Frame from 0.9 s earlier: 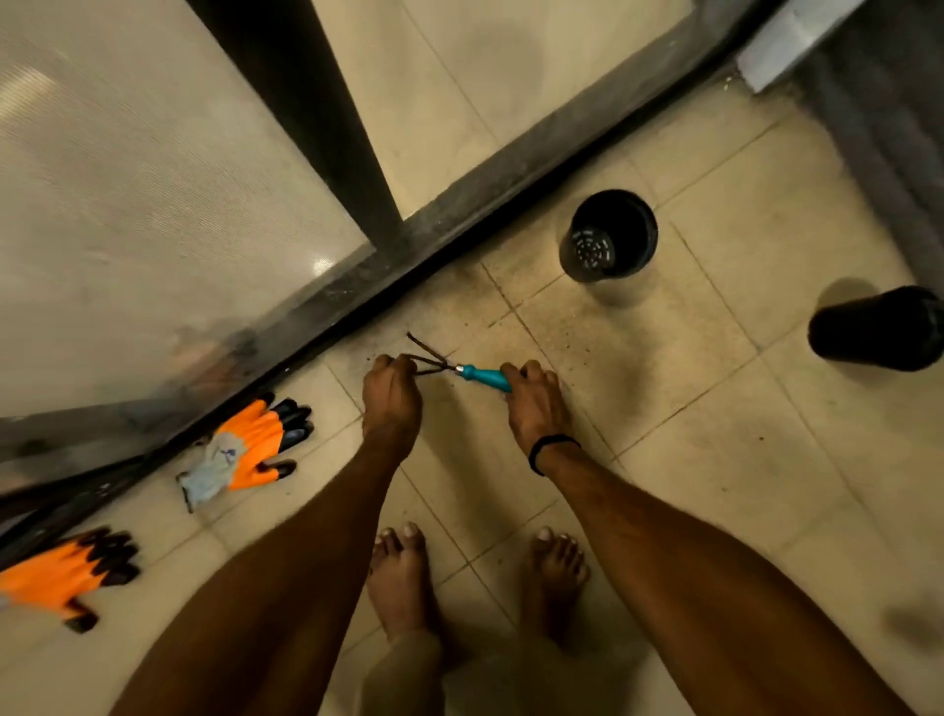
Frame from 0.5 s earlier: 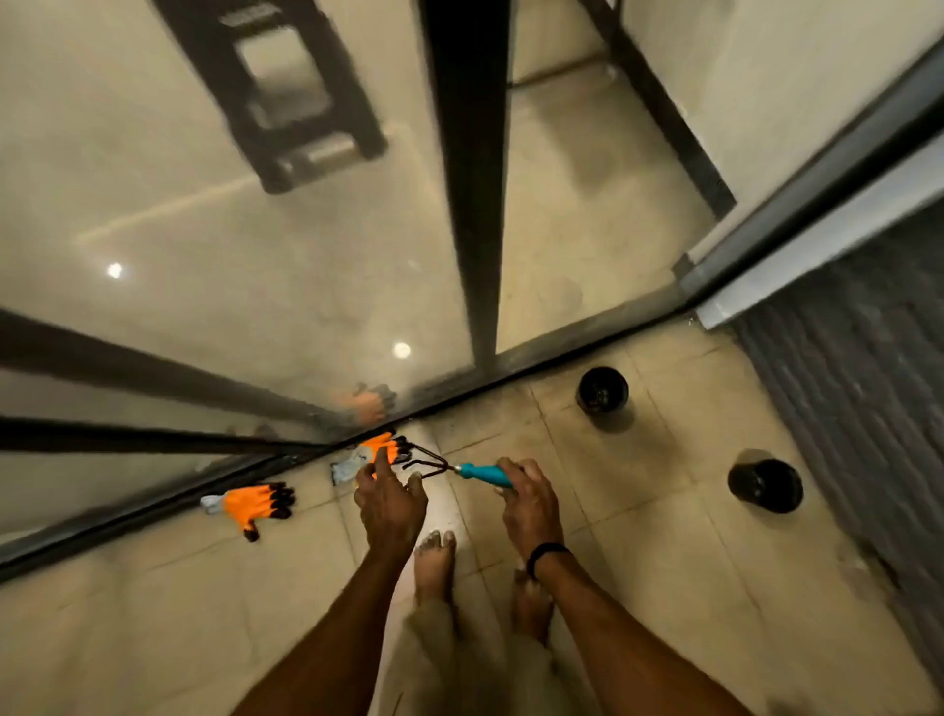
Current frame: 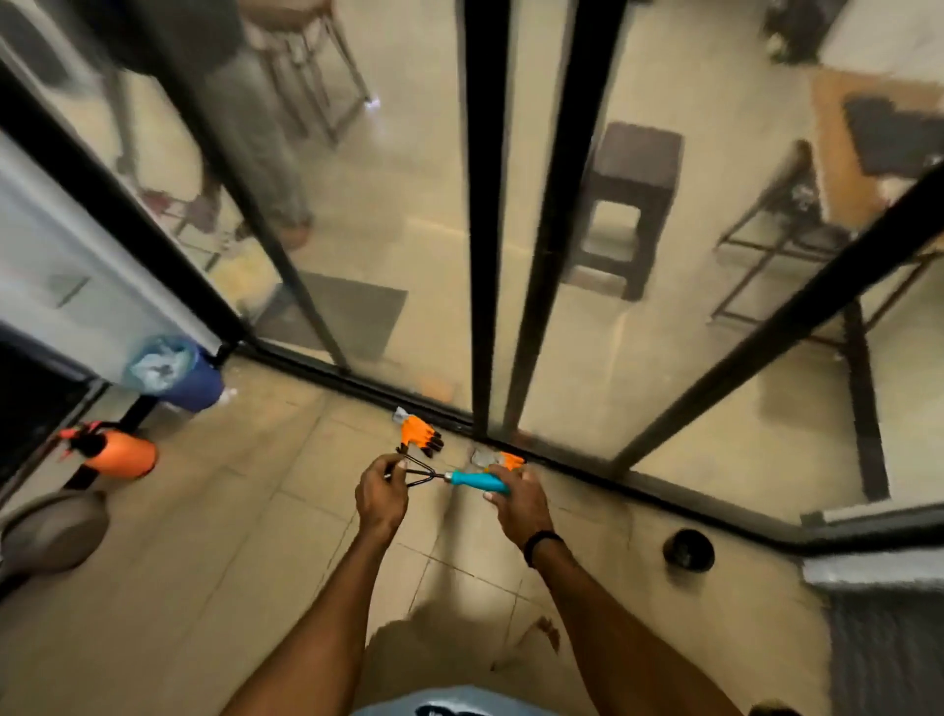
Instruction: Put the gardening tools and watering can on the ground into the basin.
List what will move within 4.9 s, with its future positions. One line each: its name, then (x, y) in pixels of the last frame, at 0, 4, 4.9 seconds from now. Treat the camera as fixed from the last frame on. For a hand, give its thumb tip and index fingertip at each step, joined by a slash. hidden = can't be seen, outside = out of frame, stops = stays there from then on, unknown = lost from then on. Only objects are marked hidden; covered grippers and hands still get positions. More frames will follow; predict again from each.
left hand: (400, 467)/(403, 464) outside (222, 541)/(241, 533)
right hand: (489, 499)/(487, 470) outside (135, 631)/(124, 624)

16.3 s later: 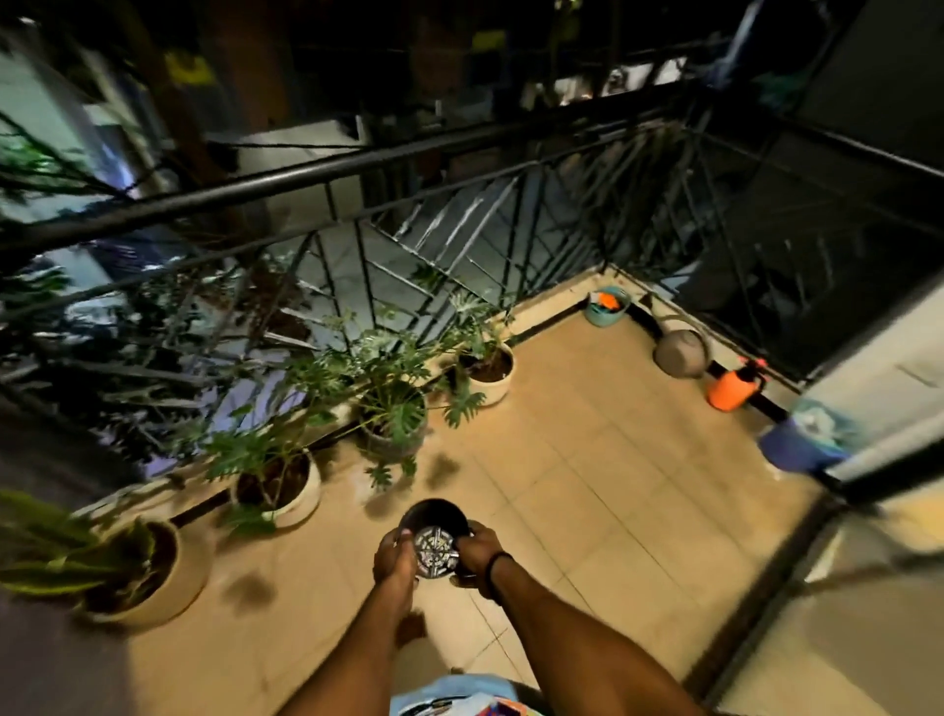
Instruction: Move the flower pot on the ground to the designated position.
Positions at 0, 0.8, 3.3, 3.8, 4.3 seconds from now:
small black plastic flower pot: (435, 537) (494, 445) hidden (528, 355) (528, 355)
left hand: (410, 525)/(413, 529) (467, 443)/(470, 445) unknown
right hand: (458, 543)/(453, 530) (514, 459)/(507, 450) unknown

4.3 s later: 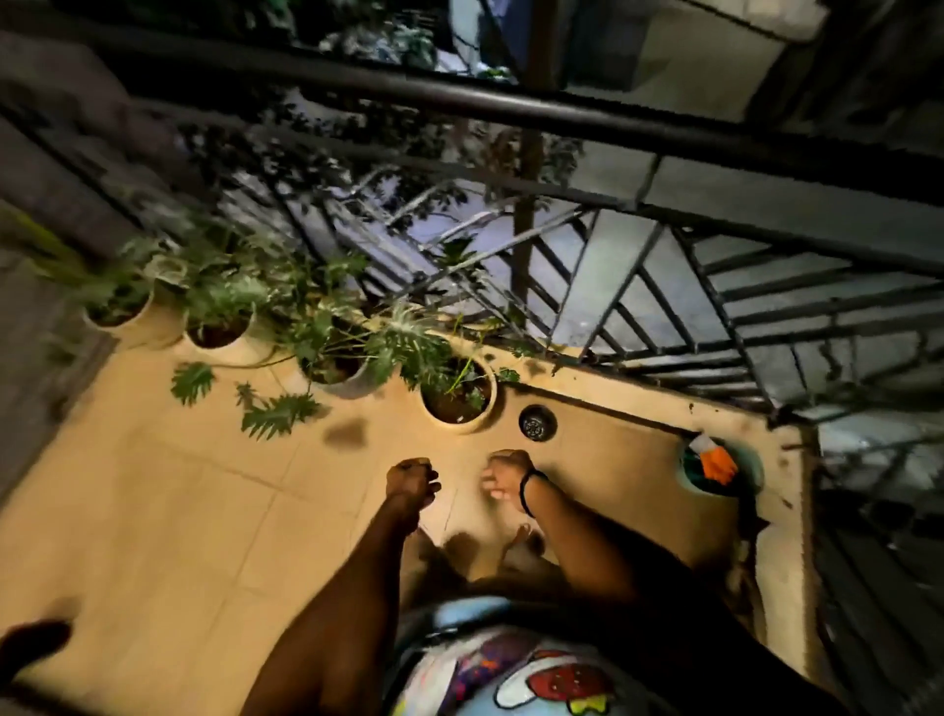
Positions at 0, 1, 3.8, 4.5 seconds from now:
small black plastic flower pot: (35, 642) (35, 642) outside (236, 614)
left hand: (425, 466)/(434, 469) outside outside (183, 616)/(203, 600)
right hand: (491, 464)/(483, 473) (56, 652)/(52, 664) outside unknown

